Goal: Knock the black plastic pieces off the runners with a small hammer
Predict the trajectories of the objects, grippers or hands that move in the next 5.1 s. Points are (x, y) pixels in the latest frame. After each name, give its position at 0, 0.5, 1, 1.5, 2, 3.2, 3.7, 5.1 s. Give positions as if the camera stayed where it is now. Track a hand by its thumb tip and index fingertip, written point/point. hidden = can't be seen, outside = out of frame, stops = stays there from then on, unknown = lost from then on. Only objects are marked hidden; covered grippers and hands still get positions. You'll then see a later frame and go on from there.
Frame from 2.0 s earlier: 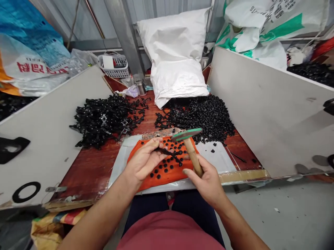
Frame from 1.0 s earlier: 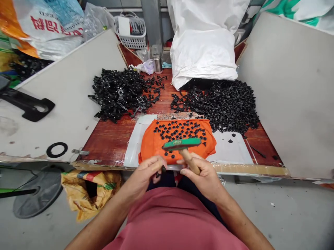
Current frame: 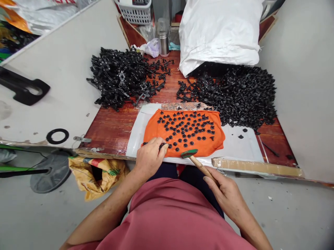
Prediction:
small green-headed hammer with wooden handle: (202, 168) (204, 166) (188, 150) (200, 148) (188, 154) (199, 159) (199, 157) (201, 154)
black branched plastic runner: (160, 146) (162, 154) (173, 165) (175, 159) (171, 158) (162, 154) (163, 157) (152, 144)
left hand: (166, 145)/(165, 147) (164, 152)/(167, 152) (171, 163)/(178, 149) (152, 151)/(153, 137) (168, 158)/(171, 158) (164, 145)/(159, 156) (167, 148)/(162, 155) (157, 137)/(159, 137)
right hand: (205, 178)/(199, 166) (202, 174)/(197, 166) (183, 160)/(181, 158) (187, 159)/(189, 162) (177, 164)/(178, 169) (204, 169)/(199, 155) (203, 167)/(198, 153) (206, 166)/(202, 149)

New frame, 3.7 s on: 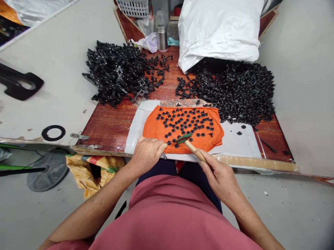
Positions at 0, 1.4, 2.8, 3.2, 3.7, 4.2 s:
small green-headed hammer with wooden handle: (198, 153) (200, 150) (194, 147) (181, 142) (195, 136) (194, 140)
black branched plastic runner: (162, 153) (151, 140) (157, 136) stops
left hand: (166, 144)/(161, 152) (156, 133)/(158, 134) (160, 136)/(159, 139) stops
right hand: (202, 163)/(197, 149) (205, 162)/(202, 145) (201, 158)/(196, 143) (192, 150)/(184, 135) (200, 149)/(197, 132) (200, 151)/(196, 136)

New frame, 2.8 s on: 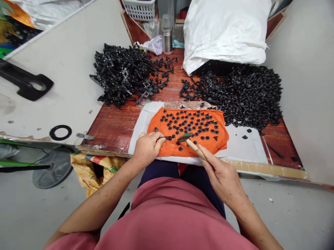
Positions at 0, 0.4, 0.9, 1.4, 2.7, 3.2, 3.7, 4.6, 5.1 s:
small green-headed hammer with wooden handle: (198, 151) (185, 145) (199, 139) (198, 143) (189, 143) (184, 142) (196, 140) (199, 136) (188, 135)
black branched plastic runner: (161, 138) (161, 139) (160, 138) (160, 139) (156, 150) (157, 150) (156, 145) (167, 145) (172, 151)
left hand: (163, 138)/(163, 141) (164, 139)/(164, 142) (163, 138)/(163, 142) (164, 139)/(164, 143) (155, 152)/(164, 154) (154, 150)/(165, 153) (156, 147)/(154, 147) (167, 145)/(169, 127) (170, 158)/(177, 140)
right hand: (205, 162)/(200, 146) (196, 154)/(189, 138) (205, 153)/(202, 135) (204, 155)/(200, 139) (196, 152)/(188, 138) (192, 151)/(185, 136) (201, 152)/(196, 134) (194, 147)/(190, 141) (182, 147)/(181, 144)

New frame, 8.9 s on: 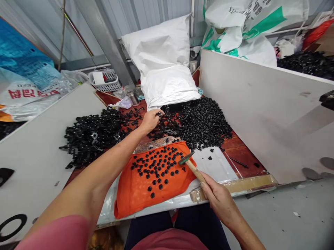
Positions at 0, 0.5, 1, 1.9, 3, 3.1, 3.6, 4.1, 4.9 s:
small green-headed hammer with wooden handle: (198, 174) (199, 174) (202, 173) (165, 203) (189, 199) (189, 199) (189, 200) (174, 197) (170, 200)
black branched plastic runner: (161, 115) (143, 113) (135, 184) (142, 218) (144, 206) (146, 206) (149, 207) (150, 206) (150, 204)
left hand: (158, 116)/(164, 114) (145, 104)/(145, 108) (137, 168)/(140, 159) (134, 223)/(138, 200) (141, 199)/(140, 212) (143, 201)/(143, 213) (145, 200)/(149, 207) (147, 199)/(147, 212) (148, 200)/(146, 214)
right hand: (202, 182)/(195, 171) (202, 181)/(196, 171) (200, 181)/(199, 174) (154, 221)/(156, 222) (197, 209)/(189, 192) (197, 210)/(189, 192) (197, 211)/(189, 192) (184, 210)/(174, 191) (178, 210)/(172, 191)

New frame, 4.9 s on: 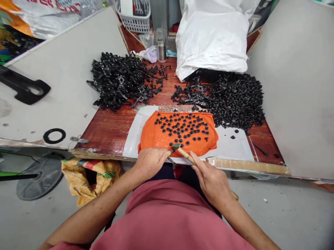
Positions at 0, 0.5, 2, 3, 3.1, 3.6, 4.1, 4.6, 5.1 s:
small green-headed hammer with wooden handle: (189, 158) (202, 155) (187, 150) (185, 148) (184, 148) (196, 148) (195, 148) (179, 142) (204, 146)
black branched plastic runner: (170, 156) (158, 141) (166, 144) (159, 151) (159, 153) (162, 138) (152, 139) (171, 163) (166, 149)
left hand: (169, 152)/(165, 161) (160, 143)/(162, 143) (167, 145)/(164, 148) (158, 156)/(162, 158) (159, 156)/(160, 159) (161, 140)/(167, 131) (158, 136)/(163, 132) (179, 163)/(171, 158) (167, 140)/(167, 141)
right hand: (196, 167)/(192, 152) (206, 164)/(201, 150) (195, 160)/(190, 145) (191, 157)/(186, 143) (192, 157)/(186, 143) (203, 158)/(196, 143) (201, 157)/(193, 143) (174, 156)/(175, 155) (202, 154)/(198, 153)

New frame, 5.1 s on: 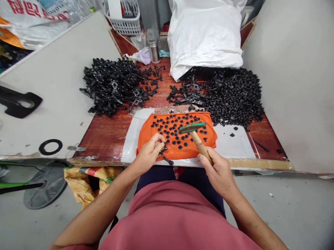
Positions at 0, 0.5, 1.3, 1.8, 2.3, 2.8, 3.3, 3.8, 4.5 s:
small green-headed hammer with wooden handle: (201, 147) (203, 150) (191, 145) (188, 148) (214, 149) (216, 151) (214, 149) (216, 148) (180, 153)
black branched plastic runner: hidden hidden hidden hidden hidden (191, 99) (168, 101) (159, 140) (173, 160)
left hand: (164, 143)/(164, 144) (168, 143)/(168, 144) (170, 143)/(169, 144) (171, 145)/(169, 147) unknown
right hand: (200, 155)/(196, 155) (204, 159)/(199, 158) (200, 158)/(193, 142) (199, 158)/(191, 143) (220, 157)/(214, 145) (221, 157)/(213, 146) (218, 157)/(212, 148) (218, 156)/(213, 148) (179, 162)/(176, 161)

